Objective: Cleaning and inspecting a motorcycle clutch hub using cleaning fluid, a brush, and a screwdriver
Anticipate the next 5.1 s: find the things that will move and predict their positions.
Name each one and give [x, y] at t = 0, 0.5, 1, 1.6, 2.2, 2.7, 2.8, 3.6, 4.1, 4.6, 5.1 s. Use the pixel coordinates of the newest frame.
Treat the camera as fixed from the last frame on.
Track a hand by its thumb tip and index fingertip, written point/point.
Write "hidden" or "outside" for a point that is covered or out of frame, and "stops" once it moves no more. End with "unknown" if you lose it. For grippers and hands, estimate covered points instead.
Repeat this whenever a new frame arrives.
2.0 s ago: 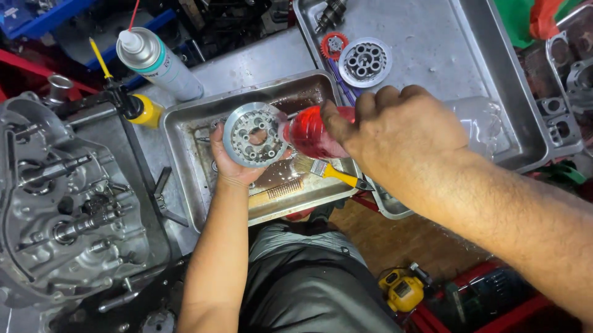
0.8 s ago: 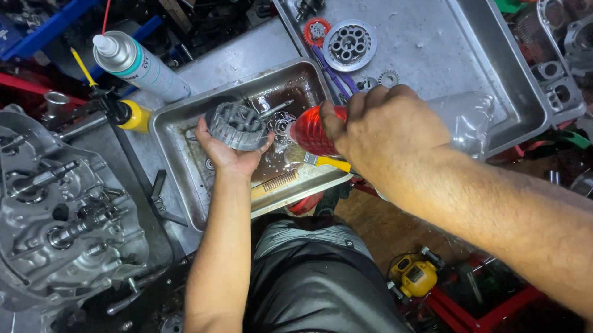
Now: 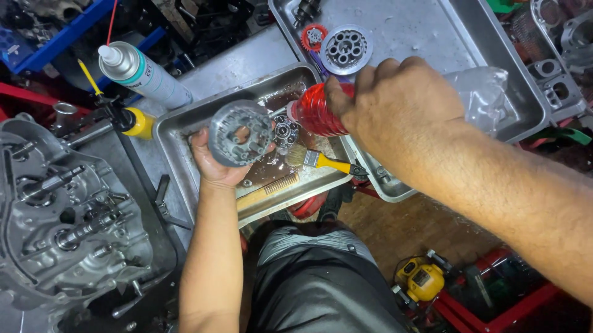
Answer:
silver metal clutch hub: [240, 133] [249, 133] [248, 130] [263, 120] [252, 120] [236, 119] [235, 121] [220, 122] [224, 124] [231, 126] [230, 121]
clear plastic bottle of red fluid: [397, 105] [397, 107] [391, 113] [397, 95] [405, 81] [409, 99] [406, 106] [386, 104] [389, 99] [398, 99] [396, 121]
left hand: [206, 131]/[247, 108] [228, 127]/[256, 110] [237, 123]/[241, 94] [246, 118]/[242, 122] [236, 117]/[232, 104] [202, 120]/[217, 105] [212, 122]/[220, 116] [180, 129]/[223, 104] [190, 126]/[226, 104] [193, 123]/[238, 103] [195, 118]/[234, 101]
right hand: [409, 142]/[332, 83] [406, 136]/[326, 92] [379, 144]/[322, 97] [403, 125]/[328, 76] [402, 107]/[336, 58] [413, 130]/[344, 77] [422, 140]/[339, 85] [387, 151]/[319, 87] [386, 133]/[322, 76] [391, 137]/[322, 68] [373, 134]/[321, 97]

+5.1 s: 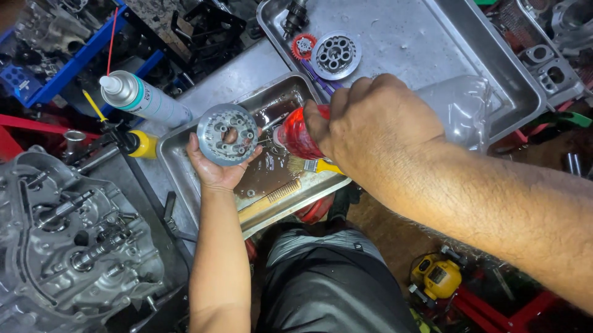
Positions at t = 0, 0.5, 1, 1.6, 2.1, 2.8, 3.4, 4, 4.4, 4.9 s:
silver metal clutch hub: [228, 135] [219, 141] [235, 145] [211, 142] [213, 167] [251, 205] [375, 244] [370, 237] [365, 240] [372, 244]
clear plastic bottle of red fluid: [385, 122] [389, 116] [390, 100] [291, 58] [228, 46] [267, 69] hidden hidden hidden hidden
green air blow gun with blue hose: [567, 119] [567, 119] [567, 119] [567, 119] [567, 119] [567, 119] outside [470, 264] [465, 260] [448, 239]
left hand: [194, 136]/[231, 116] [197, 140]/[224, 125] [259, 155]/[223, 113] [196, 140]/[184, 123] [192, 169]/[195, 161] [243, 242]/[232, 181] [359, 243]/[362, 232] [364, 227]/[345, 221] [359, 237]/[343, 226] [361, 240]/[353, 228]
right hand: [362, 136]/[310, 106] [406, 150]/[325, 101] [407, 125]/[333, 83] [304, 89]/[305, 34] [228, 71]/[240, 27] [551, 127]/[592, 124] outside [479, 271]/[471, 256] [476, 268]/[466, 254] [459, 248]/[452, 235]

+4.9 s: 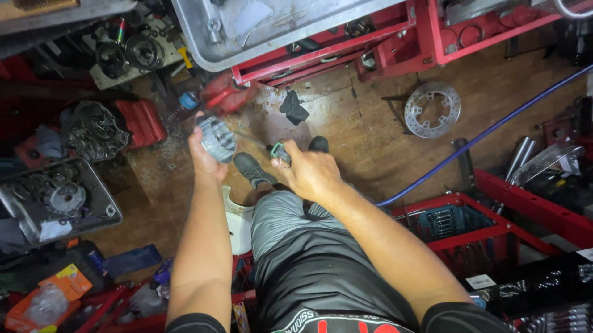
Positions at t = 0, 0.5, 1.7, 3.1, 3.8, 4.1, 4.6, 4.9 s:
silver metal clutch hub: [217, 139] [209, 138] [210, 150] [234, 135] [226, 130] [216, 131] [199, 150] [197, 152]
green air blow gun with blue hose: [280, 153] [278, 163] [284, 137] [278, 143] [280, 180] [300, 178] [282, 166] [277, 167]
left hand: [197, 128]/[201, 114] [188, 125]/[192, 110] [186, 140]/[200, 119] [260, 151]/[220, 109] [200, 111]/[200, 128] [185, 127]/[208, 117] [161, 146]/[191, 116] [162, 146]/[191, 117]
right hand: [275, 164]/[283, 149] [274, 174]/[284, 160] [280, 147]/[287, 133] [275, 160]/[283, 143] [284, 188]/[285, 172] [295, 190]/[298, 168] [279, 180]/[287, 164] [275, 182]/[280, 164]

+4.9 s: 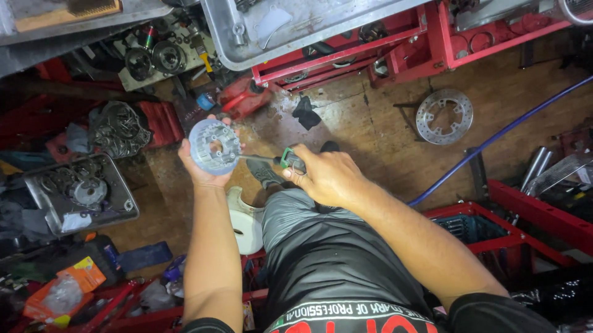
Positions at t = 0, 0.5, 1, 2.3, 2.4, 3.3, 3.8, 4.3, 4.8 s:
silver metal clutch hub: [215, 146] [216, 148] [218, 148] [218, 152] [218, 151] [225, 149] [224, 143] stops
green air blow gun with blue hose: [290, 160] [285, 161] [285, 149] [296, 149] [296, 150] [299, 139] [305, 164] [301, 165] [301, 151]
left hand: [183, 138]/[211, 113] [185, 141]/[214, 115] [189, 141]/[216, 116] [188, 145]/[216, 119] [189, 144]/[216, 118] [196, 141]/[225, 115] [194, 136]/[222, 109] [199, 132]/[228, 107] [194, 134]/[229, 108]
right hand: [288, 173]/[293, 157] [282, 172]/[284, 154] [281, 161]/[287, 148] [290, 160]/[300, 143] [291, 161]/[299, 144] [295, 152]/[300, 136] [300, 176]/[304, 160] [297, 178]/[303, 161] [297, 164]/[301, 148]

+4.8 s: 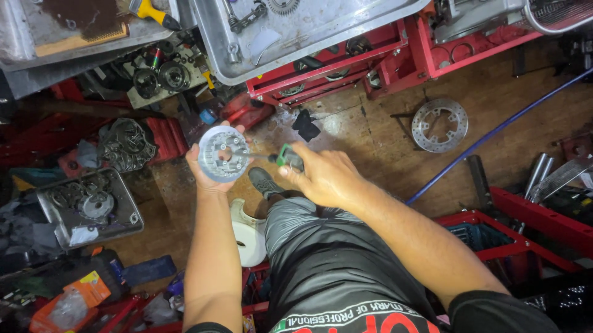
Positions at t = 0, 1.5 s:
silver metal clutch hub: [223, 154] [236, 151]
green air blow gun with blue hose: [288, 158] [319, 154]
left hand: [192, 146]/[225, 122] [226, 138]/[227, 119]
right hand: [283, 170]/[289, 155] [315, 168]/[317, 147]

